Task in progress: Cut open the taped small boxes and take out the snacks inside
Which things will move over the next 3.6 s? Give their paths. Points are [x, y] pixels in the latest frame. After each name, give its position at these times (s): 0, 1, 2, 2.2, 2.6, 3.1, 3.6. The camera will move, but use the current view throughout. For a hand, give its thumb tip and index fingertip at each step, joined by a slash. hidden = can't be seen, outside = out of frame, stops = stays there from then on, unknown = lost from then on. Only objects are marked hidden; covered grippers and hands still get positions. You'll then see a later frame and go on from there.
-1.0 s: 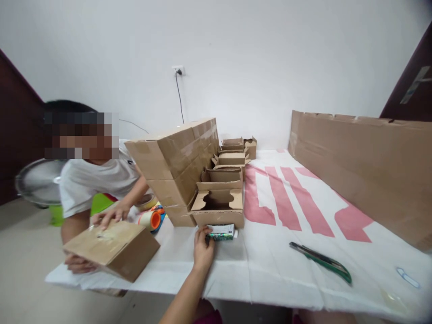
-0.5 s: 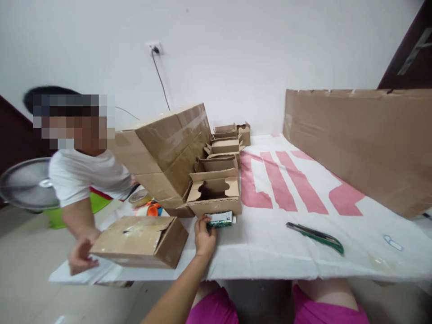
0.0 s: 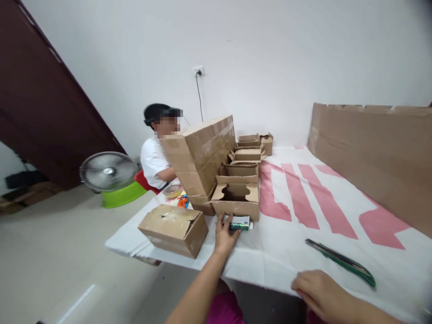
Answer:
small green and white packet: [239, 223] [239, 222] [243, 208] [242, 205] [242, 201] [239, 202] [239, 202]
open empty cardboard box: [236, 199] [236, 199] [238, 187] [238, 184] stops
left hand: [236, 230]/[232, 216] [236, 230]/[232, 217] [239, 214]/[235, 204] [239, 210]/[235, 201] [240, 207]/[235, 197] [244, 219]/[236, 207] [195, 253]/[195, 246]
right hand: [291, 283]/[288, 290] [276, 268]/[273, 272] stops

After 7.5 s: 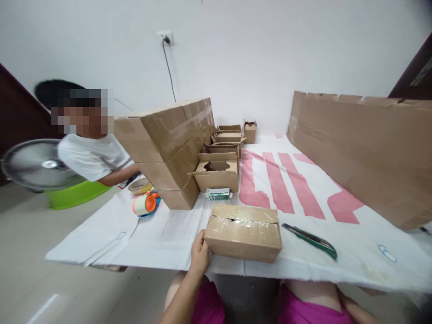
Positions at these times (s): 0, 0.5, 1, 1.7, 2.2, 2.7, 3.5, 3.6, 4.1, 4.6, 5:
small taped cardboard box: [243, 233] [254, 233] [258, 231] [257, 229] [257, 228] [259, 228] [259, 230] [262, 232] [265, 234] stops
green utility knife: [312, 240] [315, 243] [318, 206] [278, 220] [275, 220] [308, 221] [318, 250] stops
left hand: [211, 236]/[214, 235] [229, 234]/[225, 217] [242, 242]/[239, 230] [242, 243]/[239, 230] [242, 241]/[239, 230] [243, 241]/[239, 230] [242, 247]/[231, 227] [246, 254]/[236, 231] [237, 247]/[237, 234] [240, 243]/[237, 238] [240, 242]/[237, 241]

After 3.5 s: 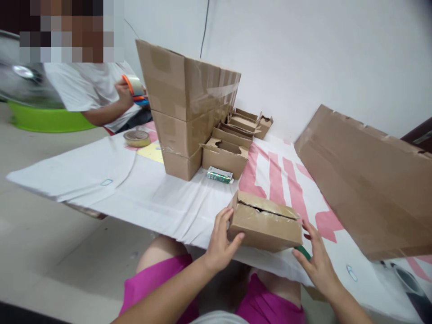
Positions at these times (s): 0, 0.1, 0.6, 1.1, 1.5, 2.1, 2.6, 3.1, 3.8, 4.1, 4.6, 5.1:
small taped cardboard box: [265, 222] [267, 224] [268, 227] [268, 227] [268, 226] [269, 227] [270, 227] [271, 228] [275, 232] stops
green utility knife: [304, 253] [304, 253] [304, 253] [304, 253] [304, 253] [304, 253] [304, 253] [304, 253] [304, 253] [304, 253] [303, 262] [327, 253]
left hand: [240, 233]/[234, 210] [243, 240]/[239, 216] [231, 231]/[235, 219] [236, 228]/[233, 222] [237, 227]/[232, 225] [236, 225]/[232, 219] [170, 169]/[169, 170] unknown
right hand: [295, 246]/[304, 222] [291, 246]/[301, 221] [288, 244]/[293, 224] stops

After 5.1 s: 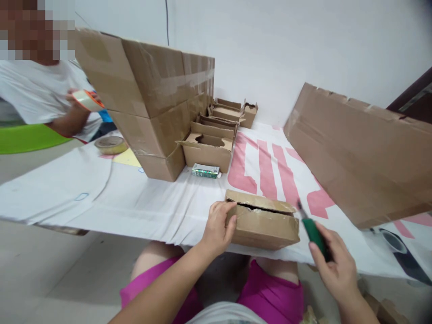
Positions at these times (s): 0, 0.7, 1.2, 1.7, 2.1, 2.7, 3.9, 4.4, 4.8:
green utility knife: [313, 232] [268, 238] [268, 236] [281, 221] [240, 217] [312, 194] [308, 244] [289, 235] [287, 234]
left hand: [233, 216]/[236, 205] [231, 218]/[233, 203] [231, 218]/[233, 203] [231, 218]/[232, 202] [232, 220]/[232, 203] [230, 219]/[228, 202] [232, 218]/[240, 209] stops
right hand: [311, 242]/[314, 223] [279, 252]/[270, 228] [277, 248]/[269, 225] [277, 231]/[276, 214] [247, 214]/[242, 213] [298, 198]/[301, 196] [313, 250]/[306, 230] [297, 244]/[288, 226] [294, 241]/[287, 223]

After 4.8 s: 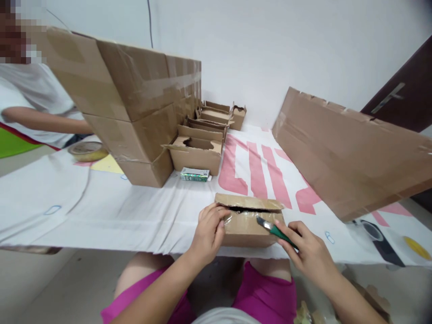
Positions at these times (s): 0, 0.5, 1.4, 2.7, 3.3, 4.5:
green utility knife: [277, 232] [303, 216] hidden [299, 241] stops
left hand: [221, 222]/[230, 215] [222, 222]/[229, 215] [221, 224]/[230, 218] [220, 223]/[228, 215] [218, 223]/[228, 208] [219, 223]/[228, 204]
right hand: [283, 239]/[276, 222] [300, 223]/[300, 210] [261, 218]/[256, 221] [318, 247]/[316, 250] [286, 210]/[281, 208] [264, 192]/[262, 190]

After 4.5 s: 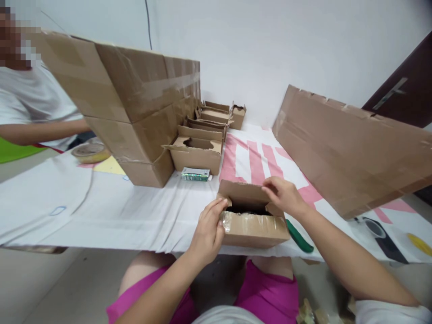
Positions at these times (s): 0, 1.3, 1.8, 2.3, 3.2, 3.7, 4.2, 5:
small taped cardboard box: [253, 219] [249, 225] [251, 222] [211, 182] [222, 185] [222, 185] [203, 182] [203, 169]
blue snack bag: hidden [239, 221] [289, 188] [290, 197] [282, 167] [268, 206] [243, 215] [243, 216]
left hand: [219, 221]/[228, 202] [227, 244]/[212, 205] [222, 236]/[211, 189] [196, 207]/[179, 192] [264, 171]/[259, 156] [260, 223]/[260, 210] [209, 200]/[195, 198] [202, 187]/[195, 185]
right hand: [263, 190]/[262, 188] [248, 216]/[247, 219] [300, 192]/[288, 190] [301, 200]/[293, 202] [301, 170]/[295, 165] [282, 189]/[271, 192] [261, 203]/[257, 199] [260, 204]/[257, 199]

